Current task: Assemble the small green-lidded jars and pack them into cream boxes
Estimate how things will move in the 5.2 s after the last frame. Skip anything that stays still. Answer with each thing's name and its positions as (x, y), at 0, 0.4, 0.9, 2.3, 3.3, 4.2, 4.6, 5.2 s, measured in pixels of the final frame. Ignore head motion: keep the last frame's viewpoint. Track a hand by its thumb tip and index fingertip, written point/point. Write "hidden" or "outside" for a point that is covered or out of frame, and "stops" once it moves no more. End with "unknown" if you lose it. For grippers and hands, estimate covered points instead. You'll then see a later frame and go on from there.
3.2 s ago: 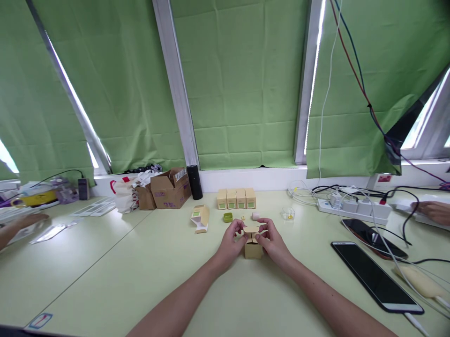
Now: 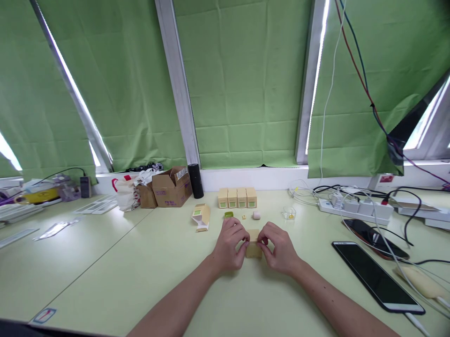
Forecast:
cream cardboard box: (253, 244) (254, 244) (253, 244) (253, 241) (255, 237) (258, 230) (269, 202) (262, 201)
left hand: (247, 244)/(249, 246) (247, 244)/(247, 246) (247, 245)/(247, 247) (242, 229)/(247, 229) (239, 232)/(242, 240) (237, 232)/(240, 238) (238, 233)/(242, 238) (240, 234)/(243, 240)
right hand: (263, 244)/(262, 246) (263, 244)/(264, 248) (263, 245)/(264, 249) (265, 242)/(259, 231) (272, 237)/(265, 231) (265, 234)/(257, 220) (271, 203)/(268, 195) (272, 212)/(265, 211)

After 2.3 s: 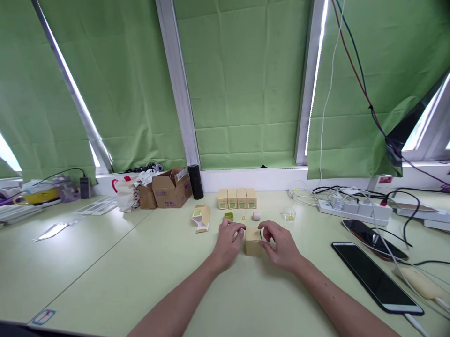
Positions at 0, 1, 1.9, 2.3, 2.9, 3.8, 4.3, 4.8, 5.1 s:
cream cardboard box: (253, 242) (255, 238) (258, 231) (268, 203) (262, 202) (258, 198) stops
left hand: (242, 230)/(247, 230) (239, 233)/(242, 241) (237, 233)/(240, 239) (238, 234)/(242, 239) (240, 235)/(243, 241) stops
right hand: (265, 243)/(259, 232) (271, 238)/(265, 232) (265, 235)/(257, 221) (271, 204)/(268, 196) (272, 213)/(264, 212) (262, 210)/(256, 202) (264, 207)/(260, 198) (267, 207)/(263, 202) (256, 231)/(255, 227)

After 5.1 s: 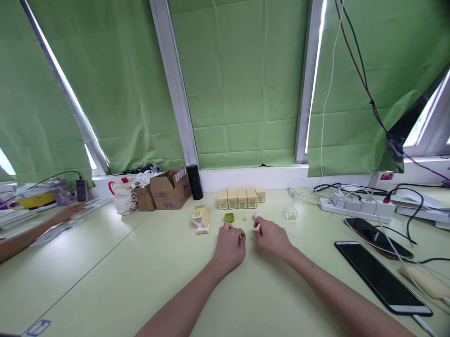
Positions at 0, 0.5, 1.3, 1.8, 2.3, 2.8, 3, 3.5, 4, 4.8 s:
green square jar lid: (229, 217) (229, 217) (229, 217) (244, 222) (252, 232) (253, 231) (254, 229) (253, 228) stops
left hand: (242, 238)/(245, 243) (230, 225)/(232, 217) (228, 223)/(228, 213) (240, 230)/(244, 220) (249, 240)/(252, 225) (246, 240)/(249, 223) (246, 239)/(249, 224) (245, 233)/(248, 224) (244, 229)/(246, 225) (245, 227)/(247, 240)
right hand: (257, 232)/(255, 228) (259, 243)/(253, 239) (257, 248)/(251, 243) (260, 243)/(254, 232) (259, 241)/(255, 226) (260, 240)/(257, 222) (260, 239)/(259, 221) (260, 232)/(258, 219) (257, 235)/(254, 220) (256, 235)/(254, 219)

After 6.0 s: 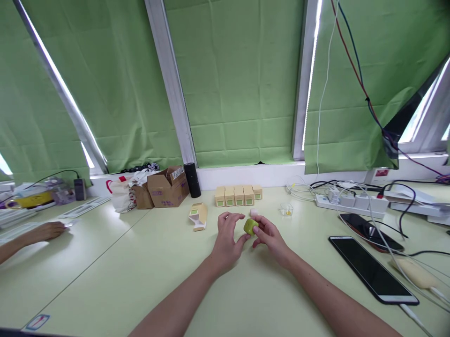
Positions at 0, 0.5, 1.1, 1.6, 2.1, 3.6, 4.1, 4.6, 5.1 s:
green square jar lid: (250, 227) (242, 223) (234, 217) (236, 218) (242, 222) (249, 228) (249, 230) stops
left hand: (245, 234)/(245, 219) (243, 231)/(244, 217) (236, 224)/(230, 212) (239, 227)/(231, 215) (243, 230)/(237, 217) (248, 237)/(246, 222) (249, 240)/(248, 224) (251, 240)/(250, 224) (250, 242)/(252, 224)
right hand: (253, 227)/(250, 222) (254, 225)/(249, 221) (248, 228)/(240, 220) (251, 227)/(245, 228) (256, 225)/(253, 224) (257, 227)/(256, 226) (258, 229)/(252, 227) (258, 230)/(250, 229) (258, 230)/(252, 232)

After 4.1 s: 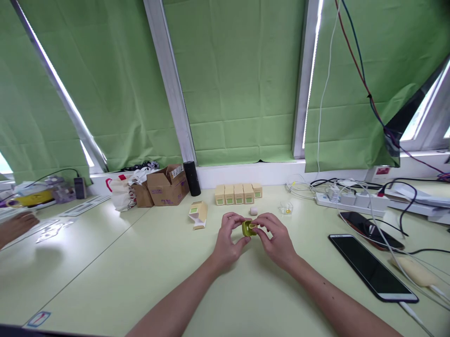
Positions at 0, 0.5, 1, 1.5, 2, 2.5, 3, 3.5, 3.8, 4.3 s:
left hand: (248, 238)/(247, 222) (250, 238)/(249, 222) (250, 240)/(251, 222) (250, 241)/(251, 223) (249, 243)/(252, 224) (249, 243)/(252, 224) (245, 234)/(245, 219) (243, 228)/(243, 221) stops
right hand: (258, 227)/(251, 225) (257, 228)/(249, 227) (258, 229)/(251, 230) (257, 230)/(252, 233) (257, 230)/(252, 235) (256, 231)/(251, 236) (257, 233)/(248, 218) (257, 230)/(250, 214) (257, 232)/(251, 217) (257, 233)/(250, 220)

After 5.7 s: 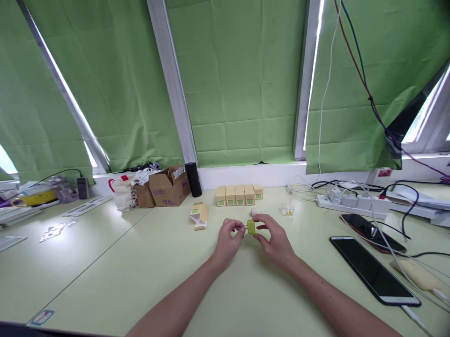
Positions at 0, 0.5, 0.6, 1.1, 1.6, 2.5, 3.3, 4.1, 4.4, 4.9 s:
left hand: (244, 228)/(245, 231) (243, 227)/(243, 231) (241, 226)/(242, 230) (244, 232)/(244, 218) (246, 235)/(247, 221) (246, 234)/(247, 221) (246, 234)/(247, 221) (242, 230)/(245, 218) (242, 232)/(246, 217) (245, 236)/(254, 222)
right hand: (258, 234)/(252, 221) (259, 233)/(252, 220) (259, 233)/(252, 220) (259, 233)/(250, 219) (258, 233)/(249, 228) (258, 233)/(248, 229) (258, 233)/(247, 230) (258, 224)/(255, 226) (260, 219)/(258, 226) (257, 221)/(255, 230)

